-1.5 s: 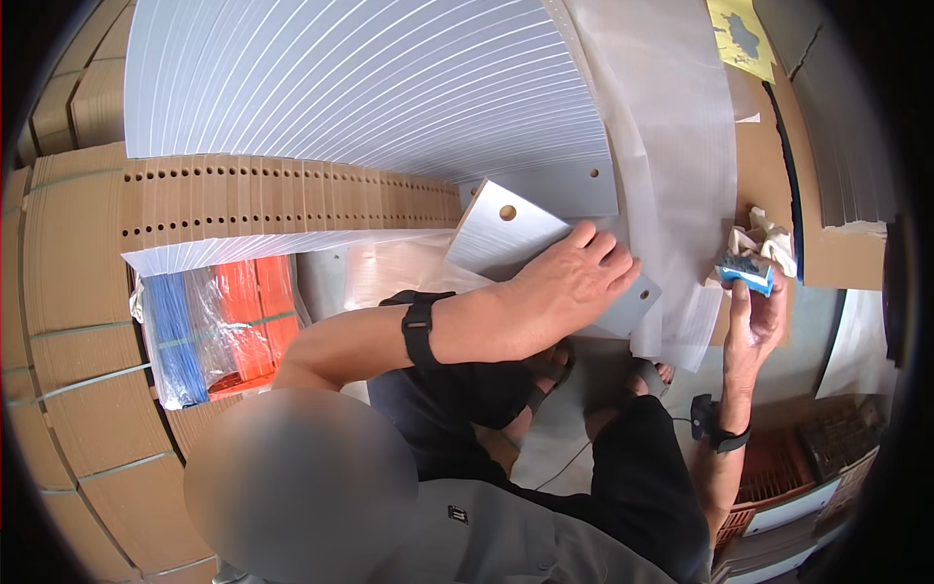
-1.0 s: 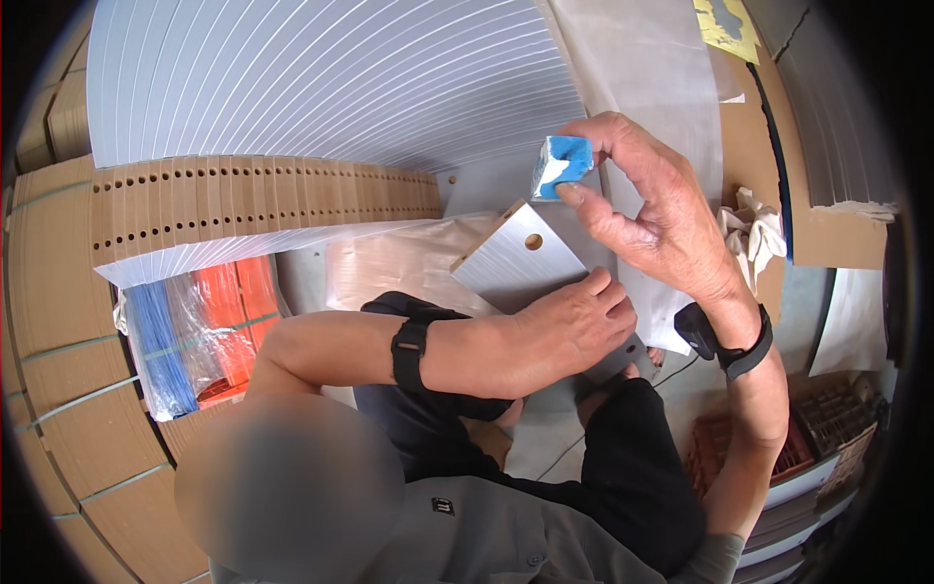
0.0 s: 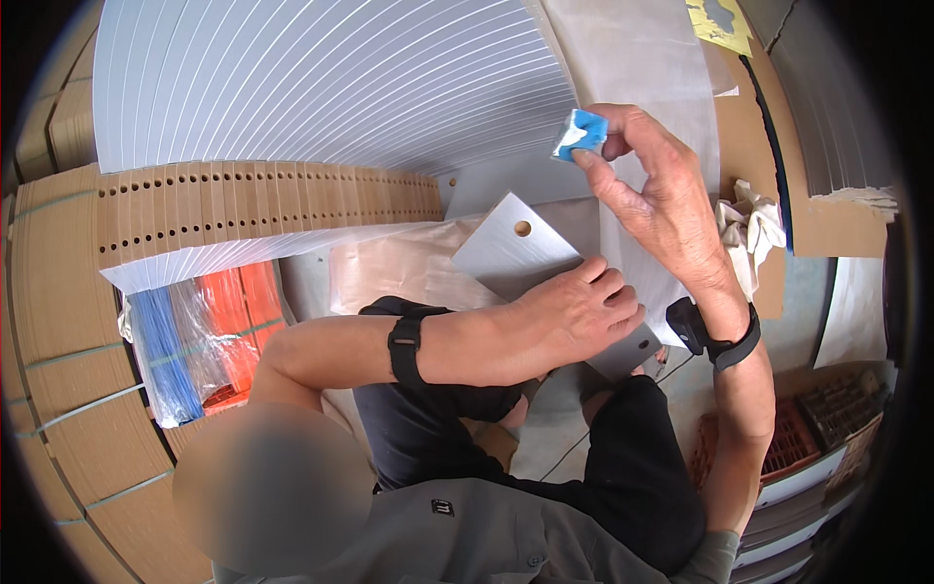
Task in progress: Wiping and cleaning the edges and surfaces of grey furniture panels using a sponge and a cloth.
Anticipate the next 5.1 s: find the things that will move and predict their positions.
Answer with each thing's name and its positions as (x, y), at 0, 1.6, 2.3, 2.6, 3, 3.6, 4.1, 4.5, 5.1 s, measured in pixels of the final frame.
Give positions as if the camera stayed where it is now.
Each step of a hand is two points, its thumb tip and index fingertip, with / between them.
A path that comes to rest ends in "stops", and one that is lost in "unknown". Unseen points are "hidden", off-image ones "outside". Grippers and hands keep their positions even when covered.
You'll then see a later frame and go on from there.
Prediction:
grey panel with two holes: (537, 269) (560, 190) (526, 182) (531, 179) (532, 176) (511, 187) stops
blue sponge block: (581, 134) (763, 189) (764, 196) (764, 197) (770, 192) (759, 87) (727, 32) stops
cream cloth: (749, 234) (749, 234) (749, 234) (749, 234) (749, 234) (749, 234) (749, 234) (755, 280) outside
left hand: (580, 339)/(623, 307) (556, 202)/(586, 164) (523, 219)/(525, 151) (525, 215)/(526, 151) (521, 210)/(529, 158) (585, 325)/(622, 272) (584, 333)/(612, 286) (585, 432)/(623, 404) outside
right hand: (591, 163)/(586, 124) (759, 197)/(754, 180) (756, 203)/(755, 190) (754, 204)/(756, 188) (760, 201)/(767, 180) (761, 106)/(767, 101) (751, 104)/(761, 91) (756, 274)/(765, 246) outside/(703, 568)

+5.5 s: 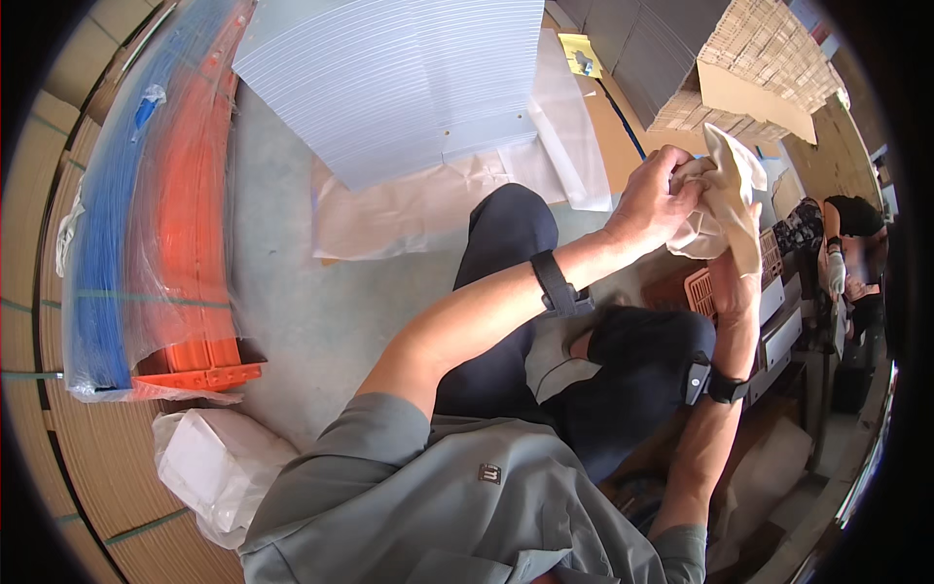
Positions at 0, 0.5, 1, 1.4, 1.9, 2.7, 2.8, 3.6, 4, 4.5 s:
cream cloth: (722, 197) (734, 253) (739, 304) (715, 365) (681, 327) (692, 340) (693, 341) (721, 309) (690, 306) (650, 250)
grey panel with two holes: hidden (734, 267) (734, 267) (734, 267) (734, 267) (731, 258) (731, 258) (738, 269) (694, 268) (685, 284)
left hand: (694, 190)/(691, 171) (653, 225)/(658, 215) (516, 127)/(519, 125) (507, 136)/(510, 135) (602, 179)/(608, 173) (708, 288)/(709, 241) (707, 287)/(708, 240) (664, 297)/(700, 224) (666, 223)/(665, 259) (645, 245)/(654, 289)
right hand: (740, 213)/(722, 188) (746, 234)/(735, 220) (738, 298)/(735, 292) (702, 363)/(714, 362) (684, 356)/(707, 331) (691, 376)/(719, 356) (691, 377)/(720, 357) (732, 287)/(724, 282) (698, 275)/(689, 263) (646, 281)/(678, 245)

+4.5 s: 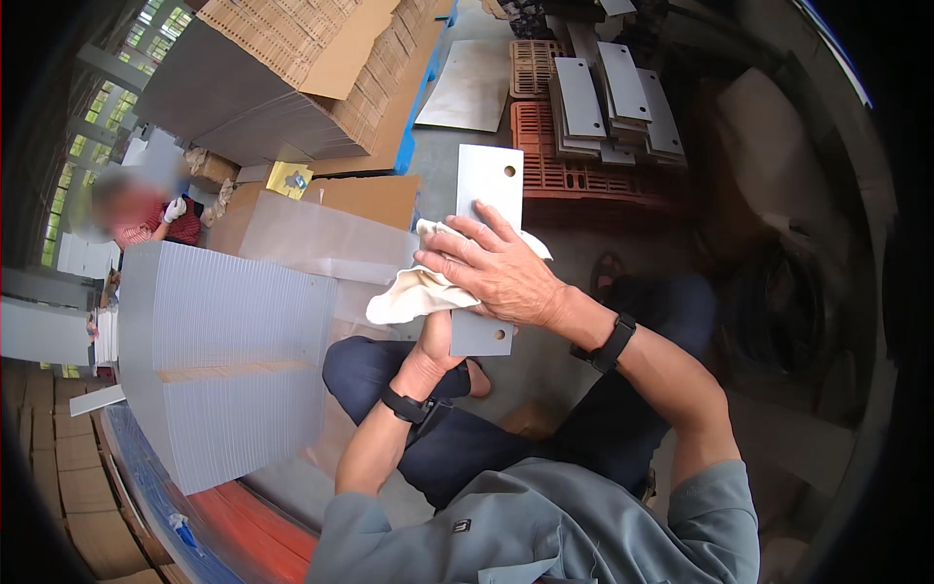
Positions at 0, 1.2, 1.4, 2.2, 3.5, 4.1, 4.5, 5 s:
cream cloth: (430, 280) (590, 103) (531, 160) (542, 324) (423, 279) (539, 185) (432, 283) (423, 274)
grey panel with two holes: (487, 241) (493, 263) (490, 256) (405, 223) (421, 211) (448, 231) (439, 211) (428, 209)
left hand: (434, 269)/(489, 264) (444, 281)/(510, 289) (444, 268)/(510, 275) (365, 242)/(440, 216) (403, 240)/(449, 218) (406, 247)/(472, 232) (404, 244)/(453, 224) (399, 242)/(443, 224)
right hand: (461, 294)/(428, 256) (589, 105)/(598, 81) (521, 146)/(509, 106) (536, 317)/(528, 310) (452, 290)/(451, 276) (505, 139)/(519, 133) (463, 291)/(458, 272) (453, 290)/(449, 270)

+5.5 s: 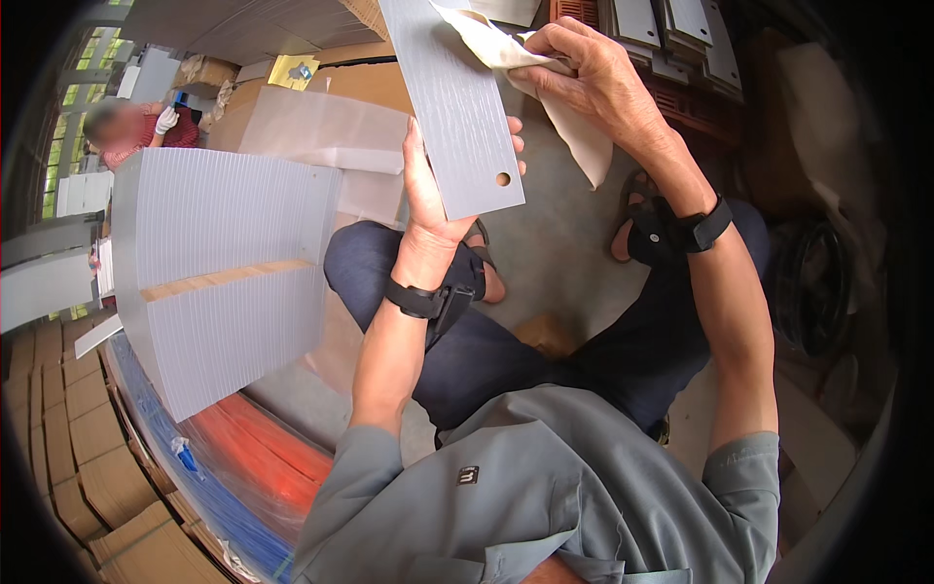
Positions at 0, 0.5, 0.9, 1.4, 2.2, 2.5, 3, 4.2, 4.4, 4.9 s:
cream cloth: (533, 73) (520, 245) (496, 172) (594, 19) (533, 149) (541, 118) (491, 35) (564, 32) (450, 108) (550, 243)
grey panel with two holes: (457, 105) (429, 99) (442, 86) (553, 149) (515, 87) (520, 160) (541, 181) (503, 150) (488, 154) (418, 123)
left hand: (409, 119)/(486, 100) (388, 122)/(462, 95) (401, 133)/(472, 113) (503, 173)/(575, 197) (534, 177)/(512, 131) (530, 176)/(529, 147) (487, 170)/(563, 195) (441, 154)/(531, 161) (419, 149)/(500, 137) (361, 147)/(449, 114)
right hand: (520, 80)/(529, 62) (541, 244)/(534, 230) (523, 211)/(512, 167) (627, 4)/(617, 9) (529, 118)/(526, 120) (550, 86)/(545, 86) (508, 78)/(507, 43) (586, 11)/outside (498, 130)/(489, 113) (545, 242)/(537, 228)

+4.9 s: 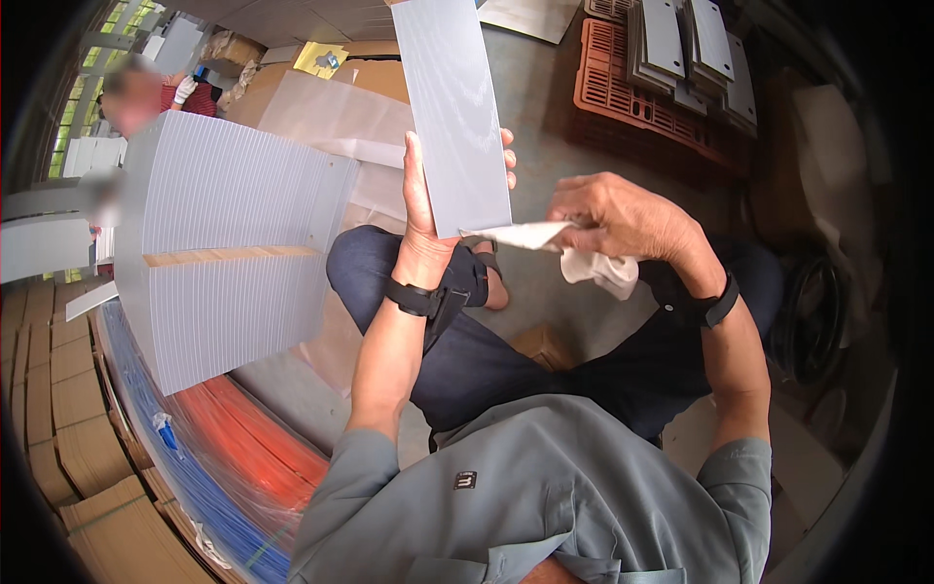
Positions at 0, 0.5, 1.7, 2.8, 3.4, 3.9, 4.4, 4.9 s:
cream cloth: (569, 248) (545, 250) (479, 94) (489, 180) (500, 251) (477, 160) (551, 72) (457, 70)
grey panel with two holes: (455, 117) (462, 110) (474, 107) (510, 125) (500, 128) (507, 125) (453, 198) (321, 195)
left hand: (397, 132)/(486, 113) (402, 137)/(499, 118) (429, 151)/(479, 129) (434, 163)/(513, 151) (440, 184)/(533, 175) (448, 176)/(495, 165) (393, 227)/(487, 211) (271, 183)/(324, 151)
right hand: (565, 246)/(558, 233) (518, 199)/(520, 205) (477, 163)/(468, 135) (498, 247)/(491, 227) (485, 299)/(476, 294) (481, 205)/(474, 185) (544, 25)/(541, 15) (415, 54)/(408, 51)

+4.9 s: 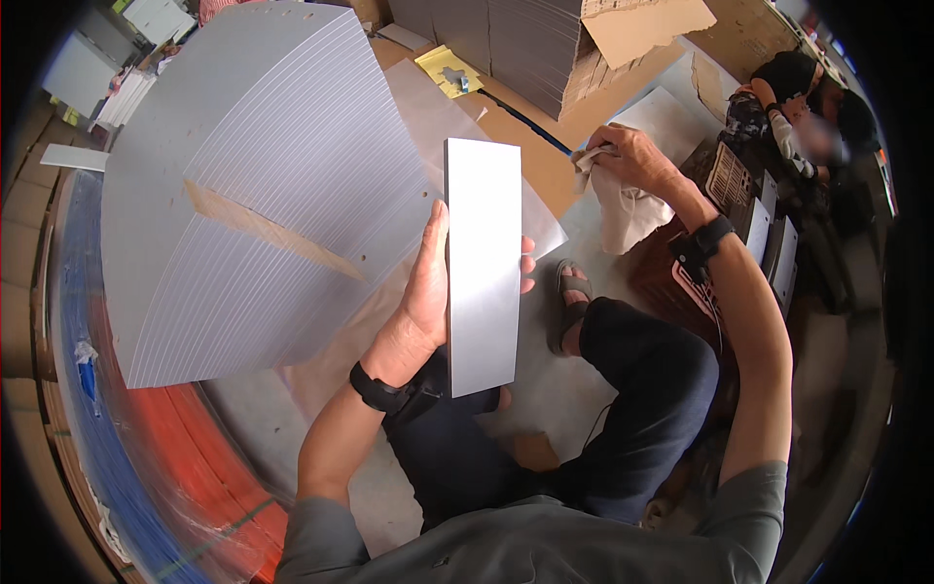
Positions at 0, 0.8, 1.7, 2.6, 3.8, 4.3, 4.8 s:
blue sponge block: (463, 82) (467, 84) (513, 98) stops
cream cloth: (625, 201) (537, 105) stops
grey panel with two holes: (485, 263) (466, 193) (462, 192) (464, 184) (467, 185) (467, 186) (461, 193)
left hand: (426, 205)/(511, 215) (430, 169)/(481, 196) (419, 168)/(474, 190) (434, 159)/(475, 188) (444, 162)/(474, 190) (444, 161)/(475, 190) (424, 164)/(472, 188)
right hand: (600, 160)/(592, 150) (456, 98)/(479, 87) (528, 119)/(514, 110) (512, 133)/(509, 121) stops

